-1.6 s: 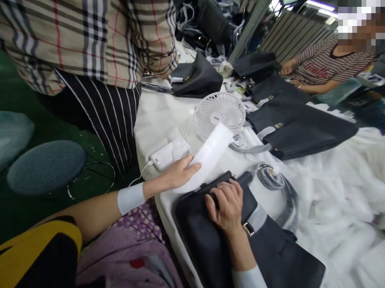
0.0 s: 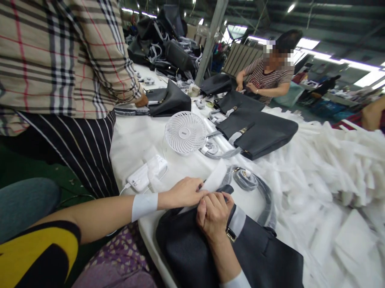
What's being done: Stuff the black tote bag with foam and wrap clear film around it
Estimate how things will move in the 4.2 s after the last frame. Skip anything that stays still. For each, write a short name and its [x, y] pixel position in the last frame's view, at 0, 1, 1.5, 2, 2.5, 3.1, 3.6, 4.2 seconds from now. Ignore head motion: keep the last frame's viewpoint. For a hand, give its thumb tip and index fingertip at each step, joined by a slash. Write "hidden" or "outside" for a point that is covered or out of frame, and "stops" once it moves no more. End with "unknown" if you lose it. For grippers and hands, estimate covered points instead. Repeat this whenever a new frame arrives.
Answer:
white foam sheet: [211, 182] [196, 194] [193, 195] [198, 193] [198, 193] [198, 193] [205, 189] [203, 189]
left hand: [205, 190]/[199, 192] [197, 207]/[214, 185] [184, 214]/[202, 187] [195, 209]/[208, 187] [178, 217]/[205, 203] [177, 218]/[204, 211] [188, 215]/[208, 207] [189, 214]/[204, 201]
right hand: [204, 198]/[201, 206] [208, 201]/[207, 213] [207, 200]/[206, 212] [208, 200]/[206, 210] [207, 202]/[206, 212] stops

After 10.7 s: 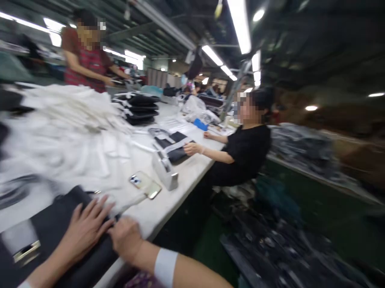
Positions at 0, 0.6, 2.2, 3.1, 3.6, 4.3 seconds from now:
black tote bag: [48, 244] outside stops
clear film strip: hidden [127, 201] [153, 173] outside [14, 274] [13, 261]
left hand: [120, 210]/[123, 198] [111, 224]/[113, 207] [110, 225]/[113, 209] unknown
right hand: [108, 231]/[110, 237] [132, 191]/[137, 194] [154, 171]/[156, 163] outside [34, 235]/[26, 237] [71, 236]/[58, 241]

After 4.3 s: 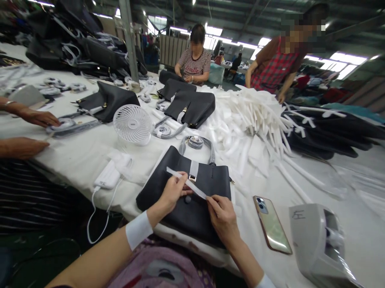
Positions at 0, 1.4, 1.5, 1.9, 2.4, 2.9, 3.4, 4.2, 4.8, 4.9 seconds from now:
clear film strip: [191, 185] [169, 183] [168, 182] [172, 184] [169, 182] [196, 192] [195, 192] [196, 193] [194, 191] [193, 190]
left hand: [190, 175]/[188, 176] [164, 180]/[163, 180] [164, 179]/[162, 180] [163, 180]/[160, 182] [162, 179]/[161, 181] [160, 179]/[160, 183] [141, 177]/[138, 175] [149, 171]/[148, 170] [135, 156]/[128, 160] [130, 153]/[124, 157]
right hand: [211, 202]/[205, 197] [170, 182]/[175, 190] [169, 182]/[176, 189] [175, 175]/[174, 181] [171, 174]/[170, 179] [166, 194]/[163, 178] stops

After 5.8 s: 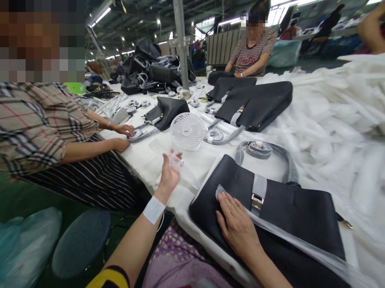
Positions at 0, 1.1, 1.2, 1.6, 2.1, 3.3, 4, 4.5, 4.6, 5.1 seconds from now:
clear film strip: [268, 226] [260, 220] [261, 220] [262, 222] [268, 228] [260, 224] [258, 223] [264, 228] [265, 229] [267, 231]
left hand: [169, 154]/[177, 152] [241, 202]/[252, 192] [243, 202]/[253, 192] [240, 205]/[252, 196] [245, 215]/[251, 200] [250, 234]/[258, 205] [250, 235]/[263, 220] [213, 183]/[267, 205] [215, 186]/[266, 208] [217, 189]/[255, 196]
right hand: [219, 211]/[219, 194] [217, 216]/[211, 203] [218, 216]/[211, 202] [234, 217]/[221, 211] [241, 223]/[232, 232] [281, 227]/[277, 231] [274, 248]/[263, 229] [275, 252]/[262, 230] stops

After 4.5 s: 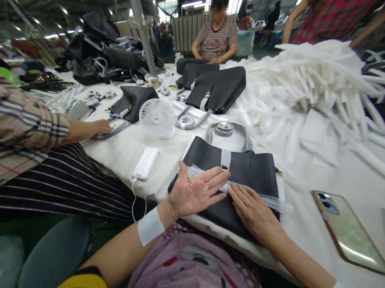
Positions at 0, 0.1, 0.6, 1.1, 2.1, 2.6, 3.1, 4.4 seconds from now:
clear film strip: [227, 186] [228, 187] [230, 189] [229, 186] [226, 186] [227, 182] [215, 186] hidden
left hand: [184, 159]/[226, 167] [186, 162]/[225, 169] [187, 164]/[219, 164] [180, 167]/[210, 162] [245, 226]/[239, 193] [252, 230]/[247, 191] [243, 228]/[245, 202] unknown
right hand: [237, 203]/[228, 190] [238, 203]/[229, 190] [239, 204]/[229, 190] [239, 203]/[230, 190] [246, 207]/[235, 195] [252, 210]/[239, 199] outside outside

